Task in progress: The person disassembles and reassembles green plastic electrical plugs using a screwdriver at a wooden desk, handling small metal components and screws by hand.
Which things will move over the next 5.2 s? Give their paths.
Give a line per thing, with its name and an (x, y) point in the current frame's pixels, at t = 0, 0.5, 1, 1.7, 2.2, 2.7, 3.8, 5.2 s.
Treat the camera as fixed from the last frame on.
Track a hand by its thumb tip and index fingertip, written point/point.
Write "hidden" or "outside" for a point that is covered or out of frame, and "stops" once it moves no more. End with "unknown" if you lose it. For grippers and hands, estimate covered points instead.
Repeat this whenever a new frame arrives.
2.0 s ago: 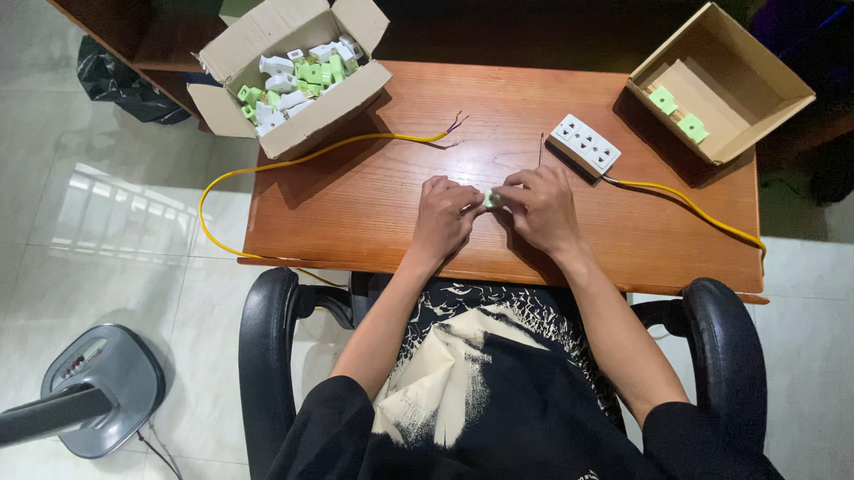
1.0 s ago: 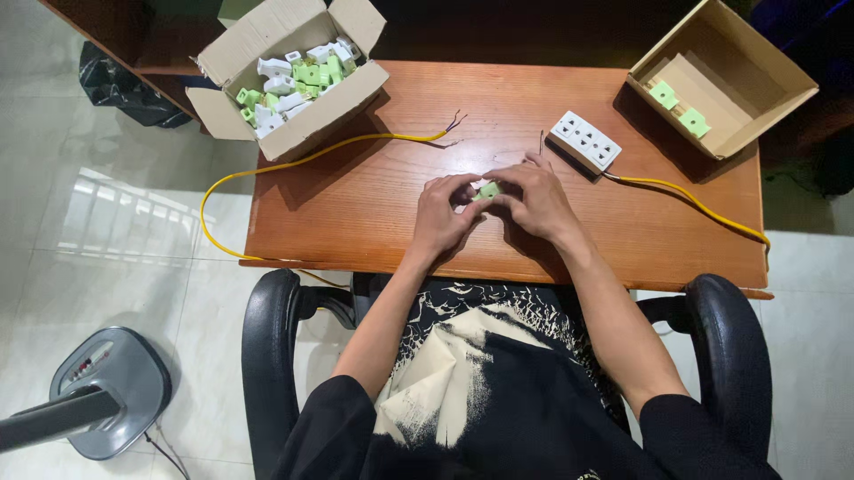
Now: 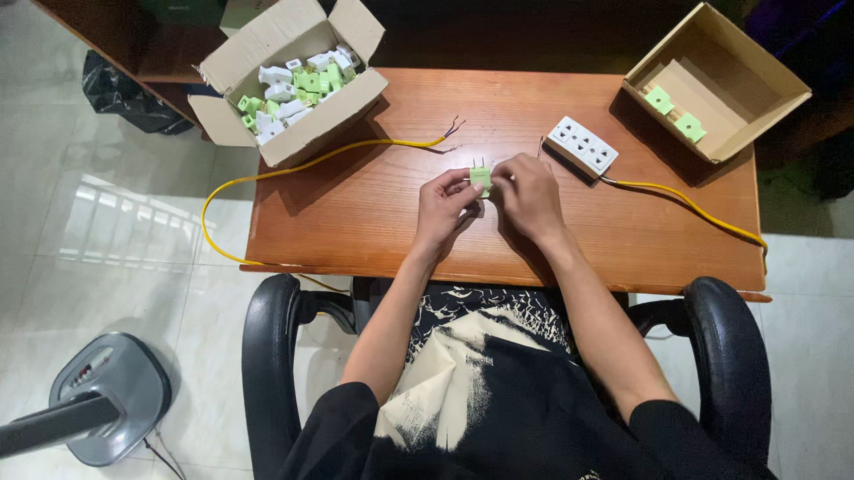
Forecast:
red and yellow screwdriver: (538, 155) (538, 155) (517, 175) (540, 187) (521, 195) stops
left hand: (485, 186)/(479, 170) (491, 189)/(484, 171) (484, 187)/(485, 178) (487, 187)/(473, 175) (487, 190)/(473, 183) stops
right hand: (491, 179)/(494, 178) (491, 175)/(485, 175) (508, 173)/(509, 162) (546, 195)/(548, 186) (526, 203)/(524, 194) (517, 202)/(540, 179) (523, 193)/(546, 197) (526, 196)/(548, 191)

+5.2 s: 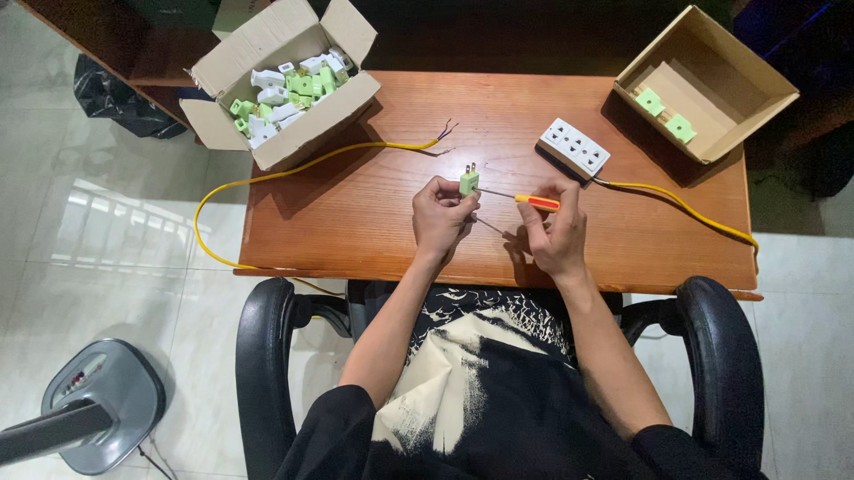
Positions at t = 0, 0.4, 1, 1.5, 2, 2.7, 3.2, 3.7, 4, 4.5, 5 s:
red and yellow screwdriver: (519, 199) (520, 199) (520, 198) (520, 198) (517, 201) (521, 198) (520, 204) (516, 210) (516, 208) (514, 205) (519, 156)
left hand: (482, 197)/(467, 190) (481, 197)/(466, 191) (481, 198)/(465, 192) (480, 197)/(465, 191) (478, 195)/(464, 189) (478, 197)/(464, 189) (476, 194)/(464, 188) (479, 197)/(469, 187) (477, 198)/(467, 187) (478, 197)/(467, 188) (474, 187)/(461, 172)
right hand: (519, 199)/(541, 194) (518, 198)/(541, 205) (517, 200)/(542, 185) (516, 201)/(539, 189) (513, 204)/(535, 205) (520, 203)/(539, 198) (524, 210)/(536, 210) (516, 212)/(521, 215) (515, 217)/(522, 206) (513, 208)/(529, 210) (524, 168)/(517, 149)

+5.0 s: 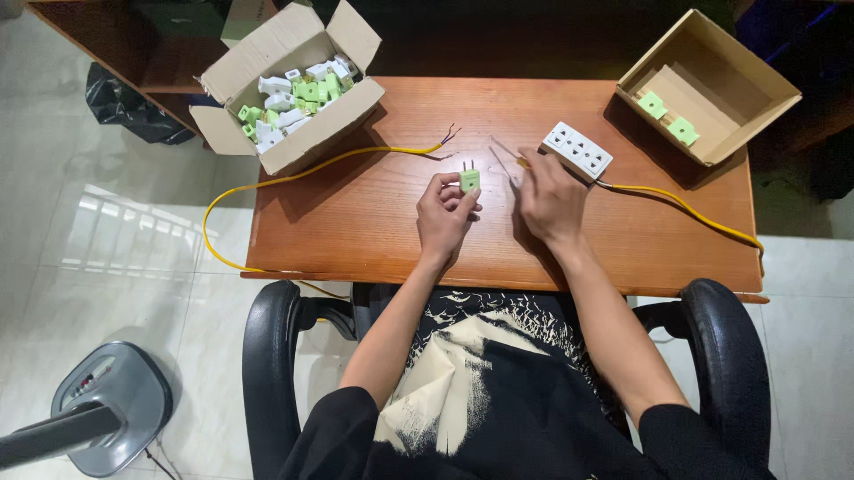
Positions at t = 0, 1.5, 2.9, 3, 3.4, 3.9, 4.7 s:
green plastic plug: (470, 180) (671, 67) (698, 117) stops
red and yellow screwdriver: (520, 160) (488, 137) (484, 137) (485, 135) (491, 148) (498, 149) (497, 151)
green plastic plug: hidden hidden hidden hidden (318, 65) (449, 162) (453, 170)
left hand: (477, 191)/(464, 176) (480, 193)/(472, 180) (330, 96)/(311, 87) (314, 92)/(311, 86) (325, 71)/(319, 51) (461, 174)/(453, 154) (462, 180)/(453, 152)
right hand: (526, 171)/(519, 153) (670, 67)/(686, 59) (464, 197)/(457, 159) (465, 191)/(462, 162) (471, 199)/(467, 174) (479, 195)/(478, 173) (480, 197)/(478, 175)

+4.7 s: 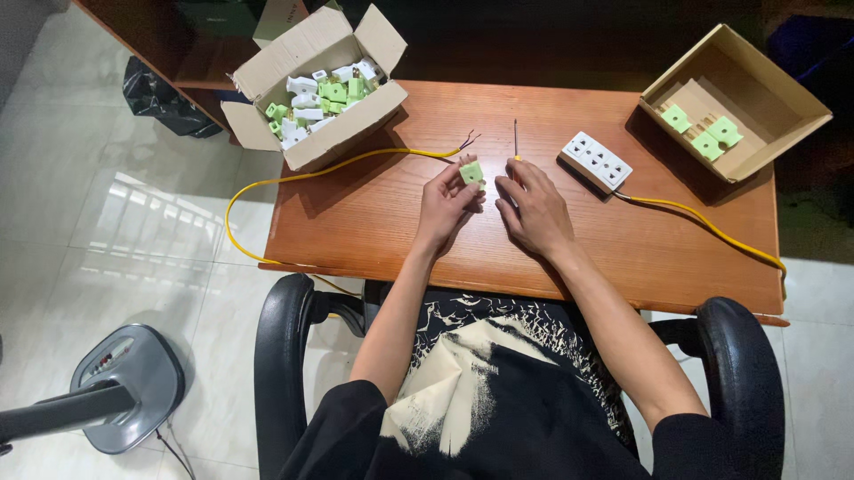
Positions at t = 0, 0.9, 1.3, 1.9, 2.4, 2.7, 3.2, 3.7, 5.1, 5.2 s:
red and yellow screwdriver: (516, 156) (520, 180) (530, 185) (523, 189) (531, 187) stops
green plastic plug: (471, 172) (482, 168) (484, 170) (488, 173) stops
left hand: (479, 182)/(472, 154) (488, 182)/(482, 175) (490, 185)/(484, 176) stops
right hand: (497, 201)/(496, 179) (533, 189)/(531, 179) (548, 186)/(545, 181) (517, 195)/(533, 196) (527, 183)/(537, 179) (529, 192)/(525, 180) (521, 192)/(536, 181) (531, 190)/(533, 191) (529, 192)/(535, 160) (522, 190)/(535, 163)

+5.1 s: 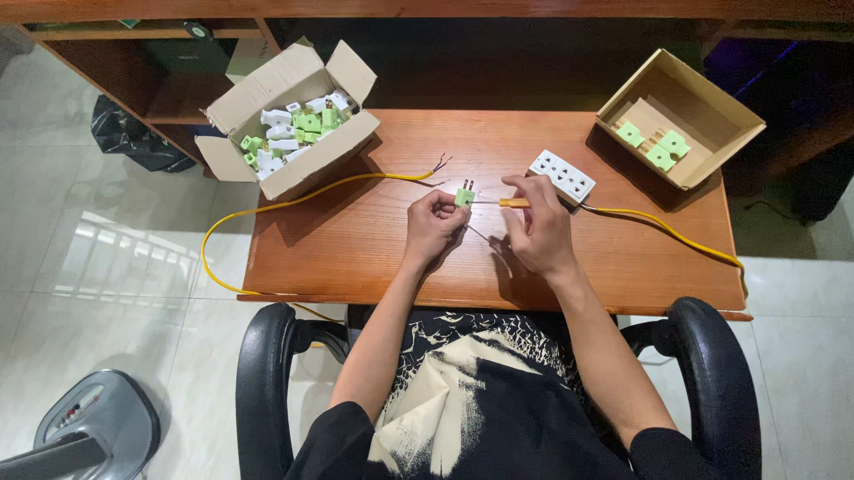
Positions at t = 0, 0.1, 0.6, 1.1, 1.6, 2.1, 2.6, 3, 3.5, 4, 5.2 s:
red and yellow screwdriver: (503, 203) (502, 203) (499, 201) (495, 204) (496, 205) (489, 205) (491, 204) (487, 204) (489, 206) (488, 205) (489, 184)
right hand: (500, 210)/(503, 179) (493, 208)/(503, 182) (510, 219)/(503, 170) (507, 206)/(493, 179) (497, 206)/(498, 181) (507, 220)/(493, 181) (504, 206)/(492, 180) (505, 211)/(488, 181) (501, 205)/(494, 189) (495, 208)/(491, 185) (460, 228)/(465, 190)

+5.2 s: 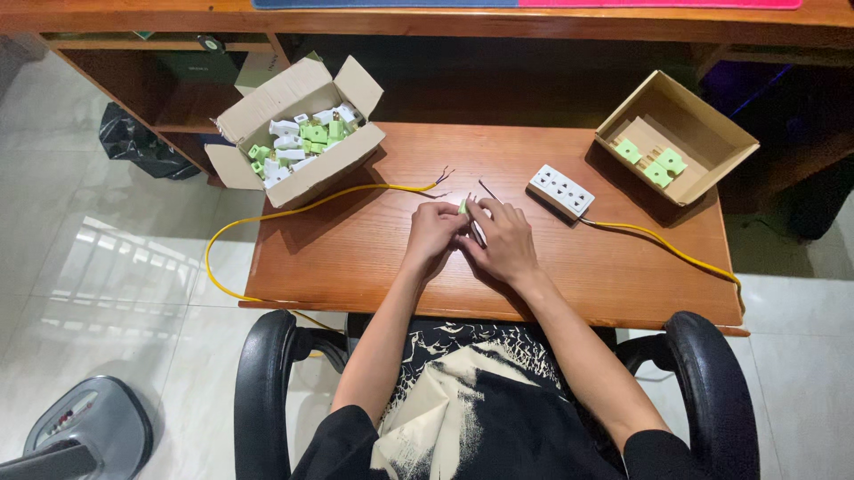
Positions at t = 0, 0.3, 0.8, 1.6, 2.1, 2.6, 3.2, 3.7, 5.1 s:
small metal plug prongs: hidden hidden hidden (464, 185) (462, 187) (469, 194) (480, 195) (499, 222) (497, 229)
left hand: (466, 219)/(467, 214) (468, 219)/(463, 214) (458, 203)/(461, 205) (458, 199)/(458, 202) (456, 199)/(457, 201) (459, 202)/(462, 204) (457, 200)/(461, 202) (448, 202)/(451, 195) (482, 210)/(471, 209)
right hand: (461, 239)/(467, 202) (462, 234)/(467, 199) (460, 222)/(467, 191) (468, 219)/(477, 187) (472, 222)/(478, 197) (469, 191)/(463, 184) (483, 189)/(481, 183) (501, 218)/(499, 216) (502, 226)/(498, 222)

